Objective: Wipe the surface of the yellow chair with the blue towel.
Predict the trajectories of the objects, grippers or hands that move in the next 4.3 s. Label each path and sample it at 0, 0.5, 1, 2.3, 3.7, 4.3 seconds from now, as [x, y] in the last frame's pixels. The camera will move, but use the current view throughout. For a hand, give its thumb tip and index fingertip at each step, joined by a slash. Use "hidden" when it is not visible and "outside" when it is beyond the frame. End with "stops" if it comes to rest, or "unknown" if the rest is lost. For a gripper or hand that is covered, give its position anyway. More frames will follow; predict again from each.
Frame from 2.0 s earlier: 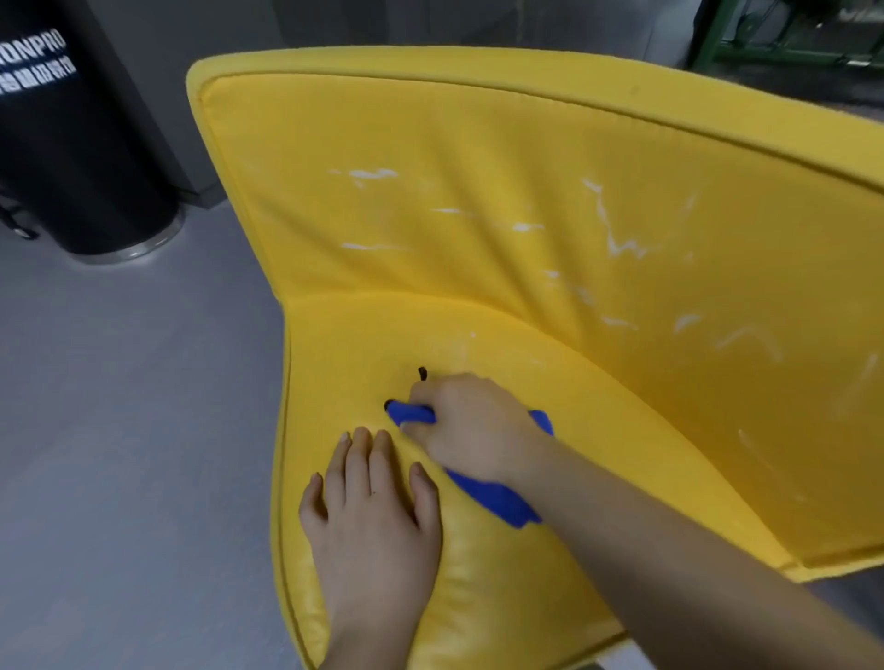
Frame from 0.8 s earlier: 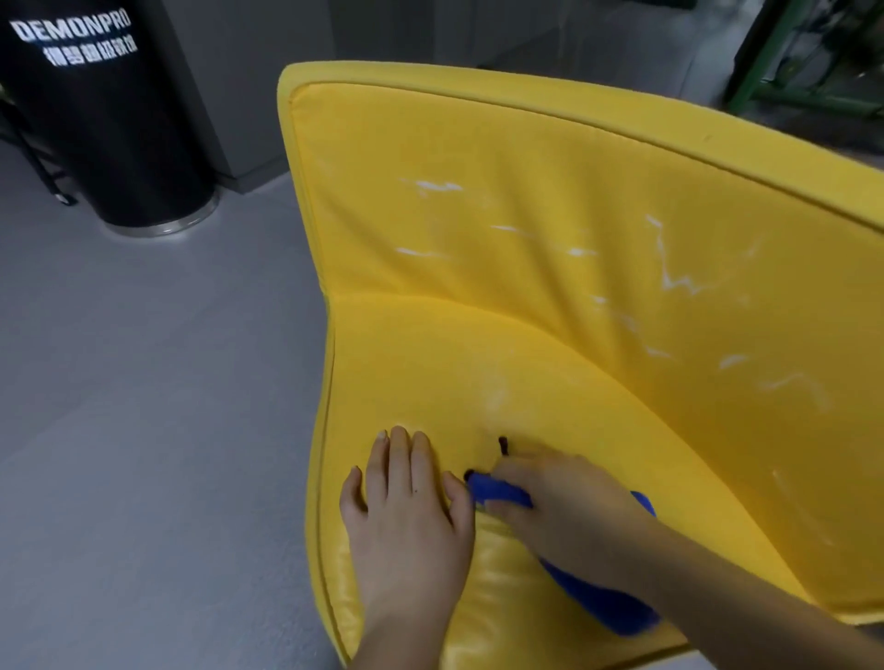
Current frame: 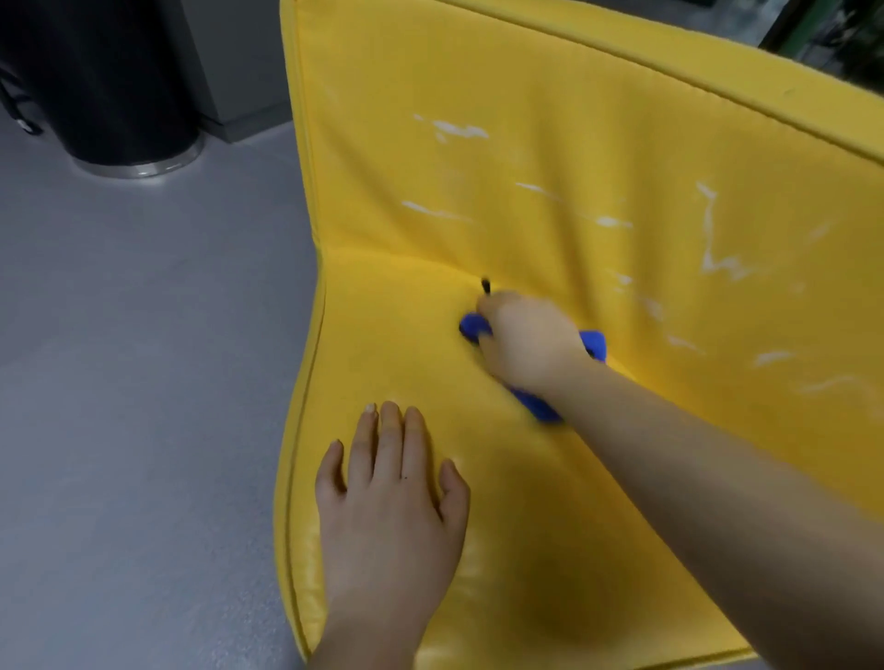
blue towel: [533, 373] [528, 338] [539, 359] [638, 578] outside [482, 655]
right hand: [492, 335]/[495, 336] [495, 295]/[498, 298] [497, 319]/[490, 317] [592, 560]/[597, 532] [464, 639]/outside [463, 618]/[474, 647]

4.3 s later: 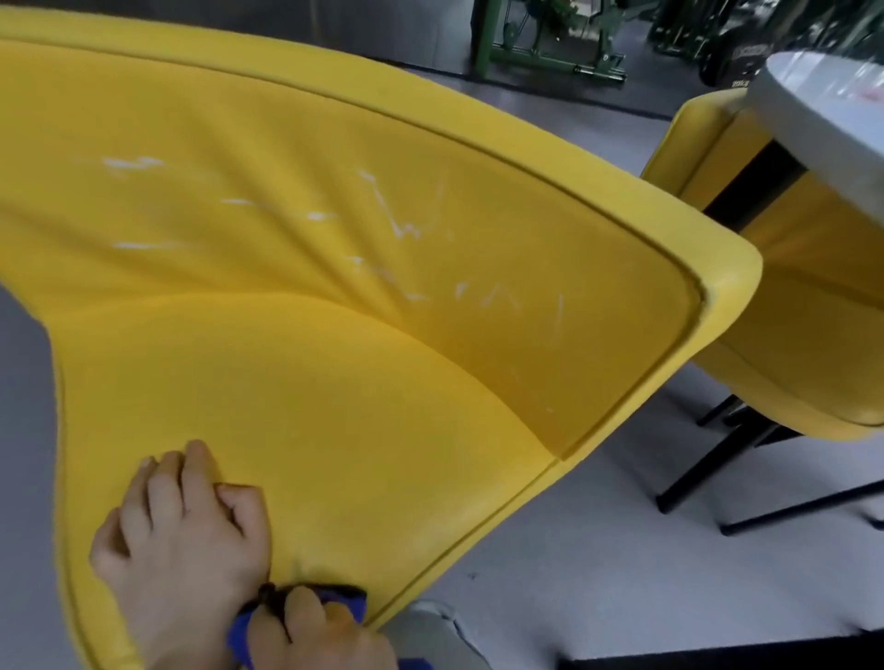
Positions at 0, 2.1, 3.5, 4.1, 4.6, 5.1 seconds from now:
blue towel: [307, 619] [341, 402] hidden hidden [67, 152] [179, 145]
left hand: [211, 493]/[182, 457] [197, 499]/[182, 503] unknown
right hand: [281, 601]/[298, 617] [309, 417]/[350, 391] unknown

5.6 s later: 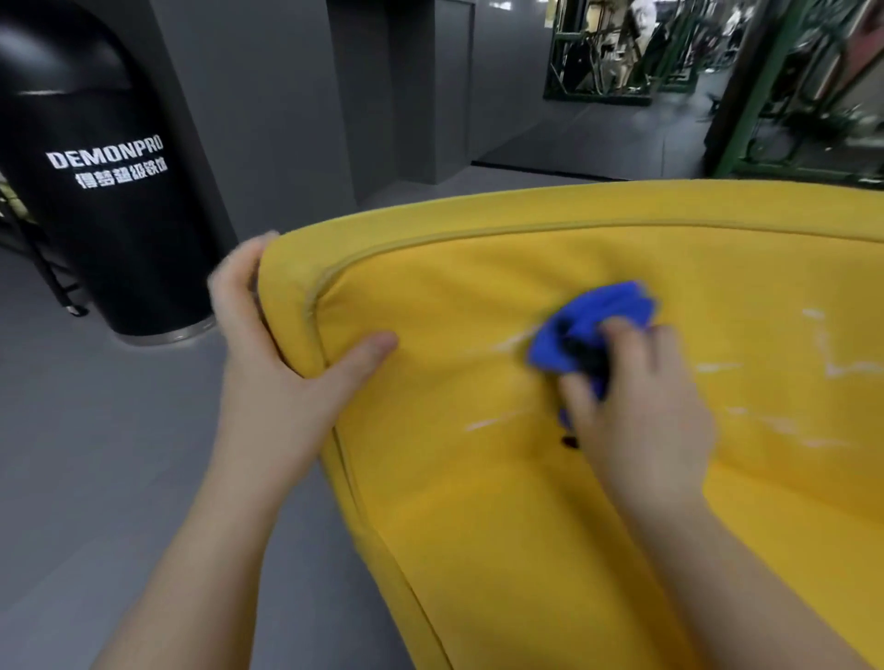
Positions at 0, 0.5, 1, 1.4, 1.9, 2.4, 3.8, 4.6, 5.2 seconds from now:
blue towel: [587, 345] [501, 354] [567, 301] [476, 421] [493, 463] [498, 484] [400, 514] [575, 421] [544, 374]
left hand: [381, 328]/[308, 246] [365, 343]/[346, 297] [355, 340]/[340, 305] [365, 332]/[344, 302] [366, 326]/[349, 313] [367, 332]/[351, 305] [369, 318]/[355, 304] [367, 326]/[358, 319] [367, 332]/[357, 322]
right hand: [568, 375]/[609, 326] [498, 345]/[526, 306] [534, 316]/[538, 283] [457, 407]/[461, 376] [476, 440]/[480, 418] [490, 463]/[504, 454] [383, 478]/[402, 482] [557, 351]/[585, 361] [538, 348]/[540, 343]

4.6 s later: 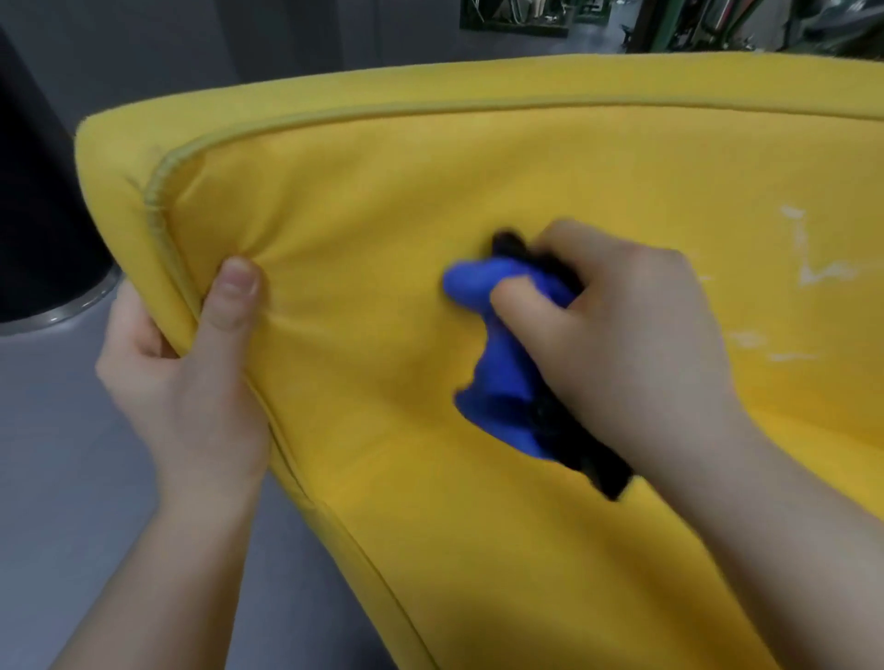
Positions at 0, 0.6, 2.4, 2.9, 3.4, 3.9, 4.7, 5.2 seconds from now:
blue towel: [522, 359] [481, 304] hidden [726, 317] [532, 389] [536, 387] [589, 255] [590, 339]
right hand: [495, 276]/[529, 286] [471, 270]/[474, 265] unknown

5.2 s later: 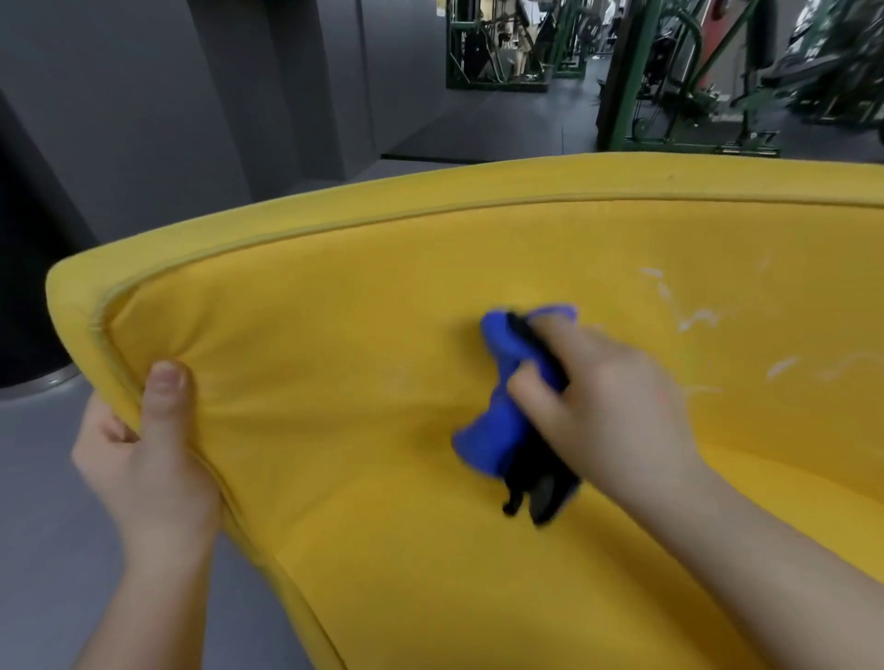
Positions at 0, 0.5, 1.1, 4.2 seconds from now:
blue towel: [514, 407] [542, 402] [538, 445] [634, 431]
left hand: [153, 362]/[164, 360] [512, 46]/[443, 82] [511, 145]/[472, 198] [781, 137]/[708, 154]
right hand: [525, 360]/[527, 333] [555, 392]/[554, 359] [545, 413]/[556, 404] [645, 423]/[659, 412]

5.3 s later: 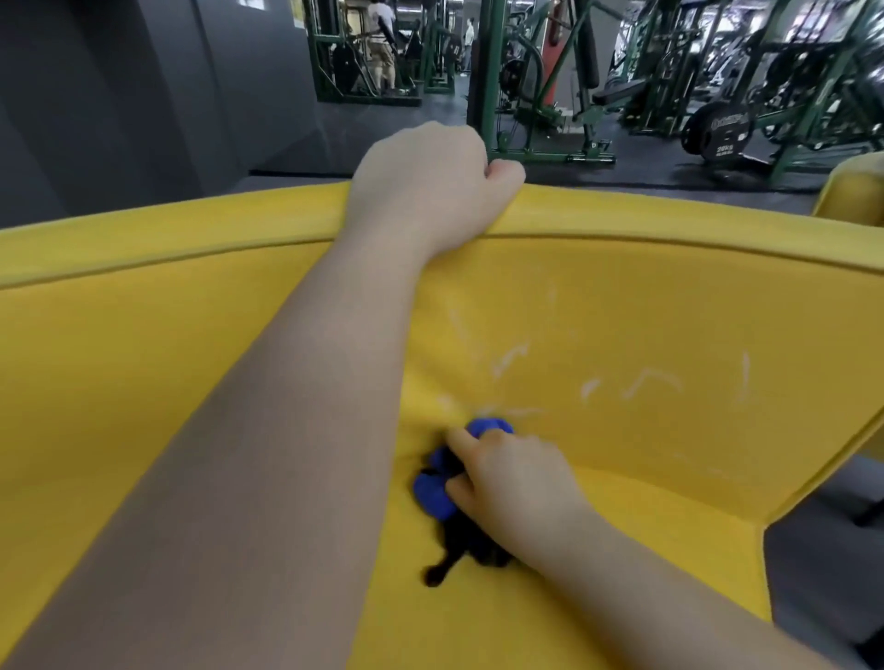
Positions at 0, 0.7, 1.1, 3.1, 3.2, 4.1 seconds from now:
blue towel: [456, 483] [513, 485] [496, 508] hidden hidden [531, 513]
left hand: [496, 152]/[457, 194] [523, 145]/[476, 205] [524, 143]/[467, 207] unknown
right hand: [451, 456]/[459, 437] [480, 399]/[501, 391] [491, 461]/[497, 454] unknown

